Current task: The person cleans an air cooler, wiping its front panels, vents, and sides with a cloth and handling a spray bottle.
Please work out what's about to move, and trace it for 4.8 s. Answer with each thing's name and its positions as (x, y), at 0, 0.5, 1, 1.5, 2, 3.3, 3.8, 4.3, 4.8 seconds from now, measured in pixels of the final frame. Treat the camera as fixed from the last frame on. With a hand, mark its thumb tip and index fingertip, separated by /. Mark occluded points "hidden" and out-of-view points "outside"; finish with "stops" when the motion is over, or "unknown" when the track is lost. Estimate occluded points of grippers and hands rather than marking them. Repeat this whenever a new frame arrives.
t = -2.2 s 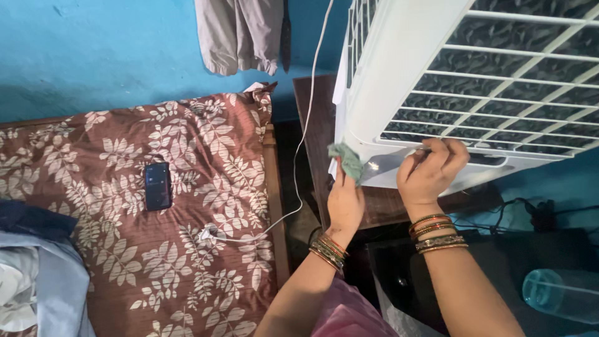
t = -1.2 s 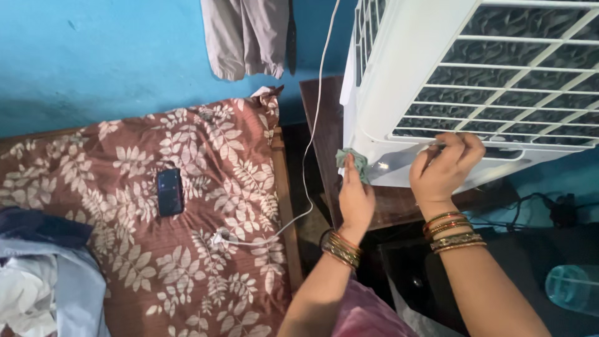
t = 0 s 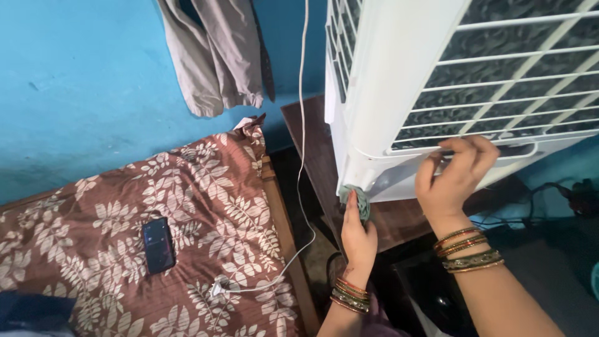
green cleaning cloth: (357, 199) (355, 200) (350, 193) (354, 205) (351, 229) (357, 189) (358, 179) (361, 194) (362, 192)
left hand: (367, 222)/(352, 190) (365, 220)/(351, 189) (362, 217)/(347, 184) (343, 217)/(337, 193) (338, 235)/(338, 221) (357, 194)/(351, 182) (356, 184)/(355, 167) (364, 199)/(359, 195) (372, 209)/(356, 184)
right hand: (439, 157)/(446, 142) (438, 150)/(448, 136) (433, 157)/(442, 141) (456, 190)/(472, 170) (364, 226)/(362, 216) (425, 170)/(440, 159) stops

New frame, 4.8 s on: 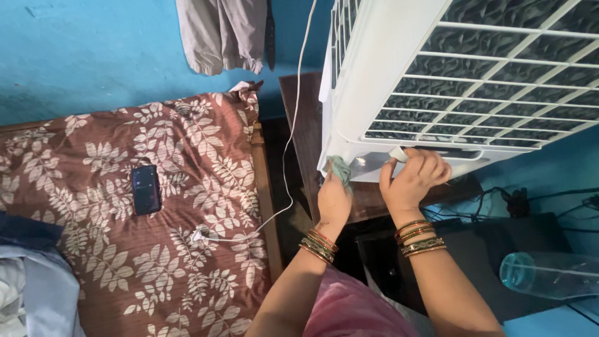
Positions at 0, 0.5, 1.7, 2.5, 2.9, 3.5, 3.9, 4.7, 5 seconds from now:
green cleaning cloth: (339, 169) (340, 160) (321, 192) (338, 160) (332, 173) (332, 168) (336, 155) (338, 162) (326, 176)
left hand: (345, 186)/(335, 162) (343, 169)/(340, 161) (321, 185)/(320, 180) (349, 172)/(339, 167) (334, 186)/(332, 179) (335, 183)/(331, 172) (344, 173)/(337, 160) (348, 179)/(339, 164) (331, 187)/(329, 181)

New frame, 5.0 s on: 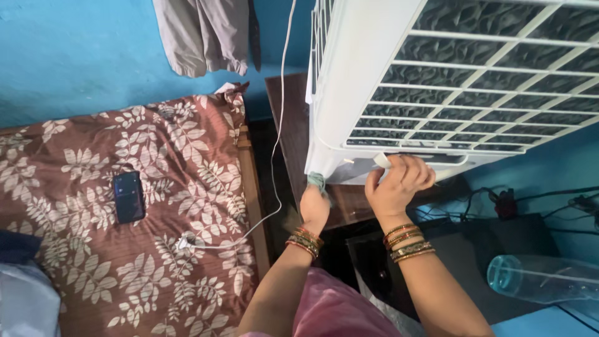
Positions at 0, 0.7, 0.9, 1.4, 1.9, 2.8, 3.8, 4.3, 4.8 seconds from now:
green cleaning cloth: (316, 182) (320, 187) (321, 178) (315, 177) (311, 181) (364, 190) (455, 175) (409, 176) (403, 179)
left hand: (322, 192)/(320, 187) (326, 197)/(322, 190) (328, 190)/(324, 177) (327, 191)/(319, 172) (324, 179)/(313, 170) (358, 202)/(367, 174) (372, 162)/(405, 150) (384, 167)/(393, 156) (390, 164)/(393, 156)
right hand: (380, 169)/(390, 157) (383, 167)/(394, 155) (382, 168)/(393, 154) (383, 168)/(395, 152) (383, 169)/(394, 156) (382, 190)/(404, 171) (477, 166)/(494, 163) (406, 181)/(422, 175) (421, 174)/(432, 173)

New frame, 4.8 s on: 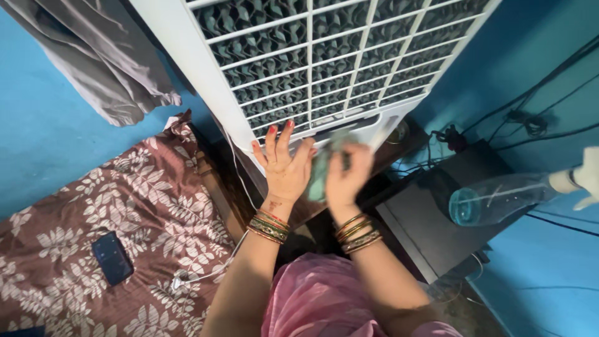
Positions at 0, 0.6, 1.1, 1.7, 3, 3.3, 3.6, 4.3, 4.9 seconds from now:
green cleaning cloth: (328, 161) (320, 164) (334, 157) (331, 159) (404, 127) (369, 150) (397, 131) (392, 124) (396, 120)
left hand: (313, 151)/(312, 143) (312, 150)/(312, 140) (313, 149)/(311, 142) (312, 148)/(310, 140) (337, 134)/(364, 115) (340, 135)/(365, 117) (341, 133)/(366, 118) (346, 133)/(366, 118) (351, 134)/(361, 120)
right hand: (342, 151)/(350, 147) (331, 155)/(339, 151) (349, 145)/(358, 144) (337, 149)/(346, 145) (419, 117)/(431, 111) (377, 143)/(386, 134) (411, 120)/(422, 117) (397, 117)/(427, 102) (389, 123)/(411, 115)

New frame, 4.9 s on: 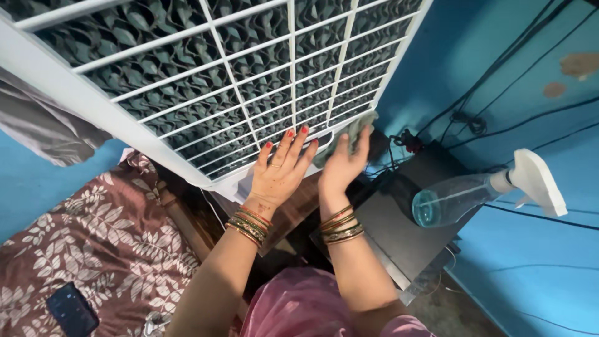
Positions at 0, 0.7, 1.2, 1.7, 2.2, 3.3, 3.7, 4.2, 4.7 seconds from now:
green cleaning cloth: (350, 134) (359, 137) (357, 140) (333, 173) (331, 171) (336, 166) (362, 132) (346, 153) (330, 165)
left hand: (304, 156)/(312, 141) (303, 155)/(303, 152) stops
right hand: (344, 138)/(364, 127) (369, 129)/(379, 125) (378, 115)/(382, 119) (341, 158)/(351, 152) (337, 161)/(340, 152) (343, 147)/(346, 138) (363, 130)/(381, 119) (350, 154)/(371, 143) (340, 155)/(343, 142)

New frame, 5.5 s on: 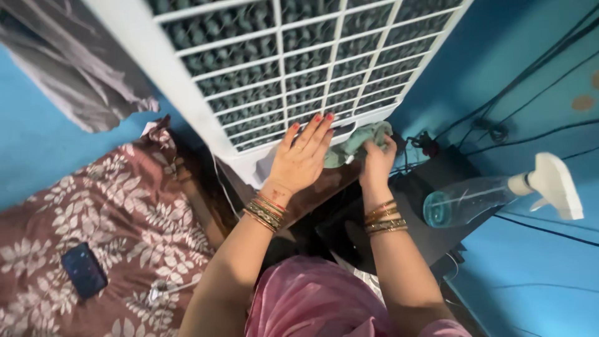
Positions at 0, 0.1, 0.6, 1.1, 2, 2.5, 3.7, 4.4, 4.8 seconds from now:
green cleaning cloth: (358, 142) (350, 147) (279, 171) (279, 177) (287, 166) (309, 178) (319, 165) (366, 140) (305, 177)
left hand: (319, 150)/(324, 134) (303, 154)/(316, 136) (246, 182)/(262, 157) (259, 183)/(249, 155) (255, 184)/(252, 154) (253, 185)/(261, 158) (258, 186)/(262, 156) (256, 183)/(254, 155) (254, 185)/(253, 156)
right hand: (367, 141)/(378, 131) (363, 141)/(374, 132) (287, 167)/(295, 146) (262, 180)/(274, 170) (296, 159)/(309, 151) (326, 163)/(327, 157) (330, 159)/(341, 152) (349, 141)/(363, 135) (316, 167)/(322, 164)

